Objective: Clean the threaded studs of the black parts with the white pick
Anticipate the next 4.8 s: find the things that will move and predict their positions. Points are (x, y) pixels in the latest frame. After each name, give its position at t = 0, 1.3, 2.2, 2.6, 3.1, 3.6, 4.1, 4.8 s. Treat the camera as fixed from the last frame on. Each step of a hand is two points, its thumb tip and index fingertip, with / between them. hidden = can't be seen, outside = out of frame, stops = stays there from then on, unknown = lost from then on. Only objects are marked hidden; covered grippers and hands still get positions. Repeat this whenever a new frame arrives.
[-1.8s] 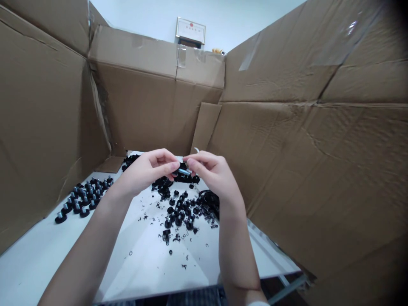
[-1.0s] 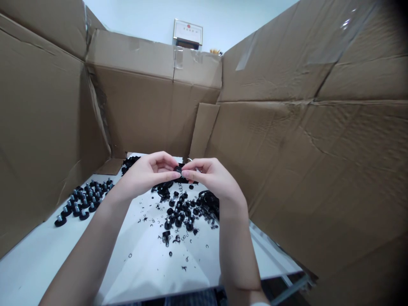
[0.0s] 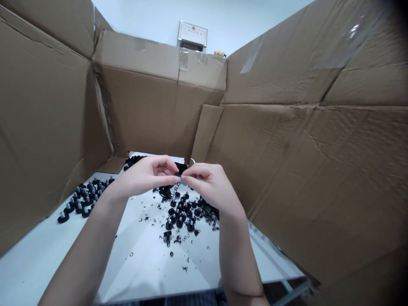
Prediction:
white plastic floss pick: (193, 162) hidden hidden hidden (225, 159) (210, 160) (204, 157) (194, 161)
black knob with threaded stud: (180, 175) (166, 169) hidden hidden hidden hidden hidden hidden
black knob with threaded stud: hidden hidden hidden hidden (175, 197) (187, 163) (179, 173) (174, 176)
left hand: (182, 179)/(177, 176) (162, 168)/(170, 157) (117, 173)/(114, 174) (137, 193)/(135, 188) (179, 199)/(179, 194) (187, 168)/(185, 165) (182, 177)/(179, 172) (176, 185)/(175, 173)
right hand: (184, 178)/(183, 186) (229, 157)/(225, 157) (224, 151)/(220, 157) (219, 152)/(214, 157) (213, 153)/(208, 161) (195, 170)/(192, 167) (188, 174)/(184, 179) (185, 176)/(181, 184)

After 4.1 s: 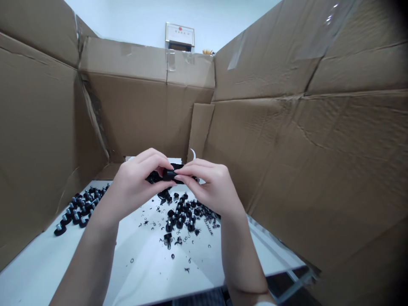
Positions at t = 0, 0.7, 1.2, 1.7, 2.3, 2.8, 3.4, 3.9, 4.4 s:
white plastic floss pick: (193, 156) (184, 160) (186, 171) (183, 172) (189, 172) (202, 163) (204, 151) (202, 156) (222, 162)
black knob with threaded stud: (170, 174) (165, 178) (166, 177) (166, 179) (170, 172) (174, 172) (172, 169) (170, 163) (176, 169)
left hand: (173, 178)/(170, 173) (168, 186)/(166, 175) (167, 182)/(167, 177) (168, 180)/(168, 178) (175, 183)/(167, 170) (180, 182)/(173, 171) (175, 170)/(172, 167) (180, 171)/(166, 160) (180, 170)/(171, 163)
right hand: (179, 175)/(175, 180) (176, 177)/(173, 185) (177, 176)/(176, 183) (172, 183)/(171, 179) (186, 158)/(189, 164) (184, 168)/(182, 168) (189, 162)/(180, 170) (183, 164)/(184, 158) (216, 163)/(206, 144)

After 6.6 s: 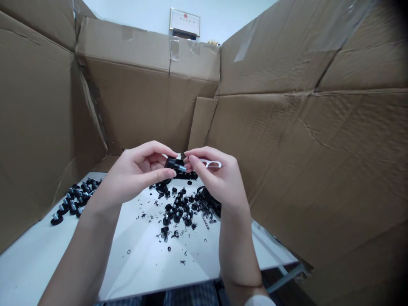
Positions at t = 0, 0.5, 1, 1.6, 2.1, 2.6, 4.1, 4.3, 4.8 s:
white plastic floss pick: (209, 163) (197, 180) (200, 169) (207, 153) (216, 164) (211, 155) (200, 152) (212, 153) (194, 167)
black knob with threaded stud: (175, 165) (171, 167) (173, 169) (170, 157) (173, 153) (178, 156) (174, 147) (177, 150) (169, 156)
left hand: (176, 171)/(177, 158) (178, 171)/(178, 163) (176, 175)/(181, 165) (175, 162)/(173, 152) (178, 160)/(172, 147) (186, 162)/(175, 155) (180, 155)/(176, 143) (178, 156)/(177, 142) (169, 163)/(176, 148)
right hand: (189, 160)/(184, 160) (183, 173)/(177, 177) (185, 165)/(181, 169) (199, 156)/(194, 157) (197, 152)/(186, 141) (196, 155)/(191, 155) (185, 146)/(181, 146) (204, 147)/(192, 143) (174, 161)/(173, 158)

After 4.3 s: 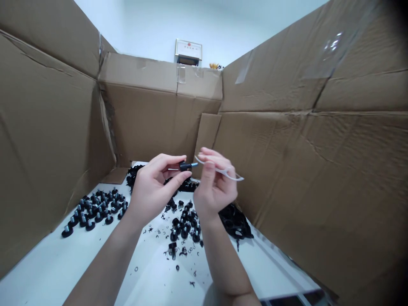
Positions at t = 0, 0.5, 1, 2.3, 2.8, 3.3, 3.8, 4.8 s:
white plastic floss pick: (220, 170) (203, 182) (206, 185) (235, 165) (217, 172) (211, 176) (212, 177) (266, 169)
black knob with threaded stud: (187, 167) (180, 171) (178, 186) (177, 166) (173, 163) (188, 168) (189, 167) (160, 163)
left hand: (188, 172)/(187, 159) (180, 178)/(187, 165) (179, 193)/(188, 185) (176, 173)/(178, 163) (172, 157)/(173, 156) (190, 172)/(186, 163) (190, 174)/(188, 166) (161, 169)/(160, 160)
right hand: (213, 164)/(201, 161) (184, 176)/(183, 173) (184, 184)/(186, 194) (220, 154)/(219, 160) (199, 162)/(197, 172) (192, 171)/(190, 170) (190, 165)/(191, 171) (258, 151)/(254, 155)

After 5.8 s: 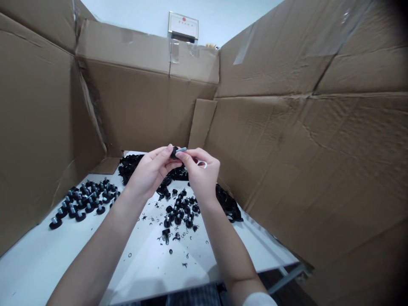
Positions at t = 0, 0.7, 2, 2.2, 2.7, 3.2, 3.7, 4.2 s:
white plastic floss pick: (200, 163) (203, 163) (237, 153) (234, 150) (220, 152) (209, 155) (183, 167) (202, 164)
black knob with threaded stud: (177, 152) (178, 150) (139, 151) hidden hidden hidden hidden hidden
black knob with threaded stud: hidden hidden hidden hidden hidden (174, 191) (168, 157) (176, 156)
left hand: (174, 144)/(179, 152) (176, 148)/(177, 145) (136, 149)/(140, 148) (107, 173)/(105, 174) (156, 192)/(154, 187) (181, 191)/(181, 188) (170, 158)/(171, 150) (177, 161)/(174, 150)
right hand: (178, 152)/(177, 155) (182, 150)/(180, 154) (225, 147)/(228, 143) (224, 146)/(224, 143) (211, 146)/(208, 145) (199, 149)/(194, 149) (169, 166)/(168, 159) (179, 159)/(179, 152)

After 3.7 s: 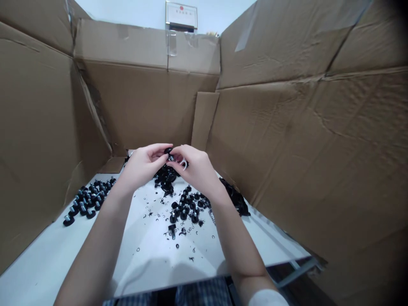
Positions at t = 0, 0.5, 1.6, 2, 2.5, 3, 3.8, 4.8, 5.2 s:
white plastic floss pick: (184, 163) (202, 160) (211, 152) (217, 149) (204, 149) (223, 151) (204, 154) (220, 158) (216, 156)
black knob with threaded stud: (169, 154) (175, 152) (170, 149) (166, 147) (182, 148) (180, 151) (178, 149) (174, 148) (179, 151)
left hand: (171, 155)/(173, 147) (177, 158)/(174, 146) (167, 145)/(167, 151) (161, 143)/(173, 153) (184, 149)/(180, 151) (182, 159)/(177, 151) (179, 153)/(175, 148) (177, 155)/(174, 137) (181, 158)/(177, 143)
right hand: (170, 163)/(169, 157) (179, 155)/(178, 148) (195, 145)/(193, 152) (202, 137)/(202, 143) (187, 145)/(185, 150) (208, 139)/(206, 149) (183, 157)/(191, 130) (202, 149)/(210, 145) (199, 151)/(200, 153)

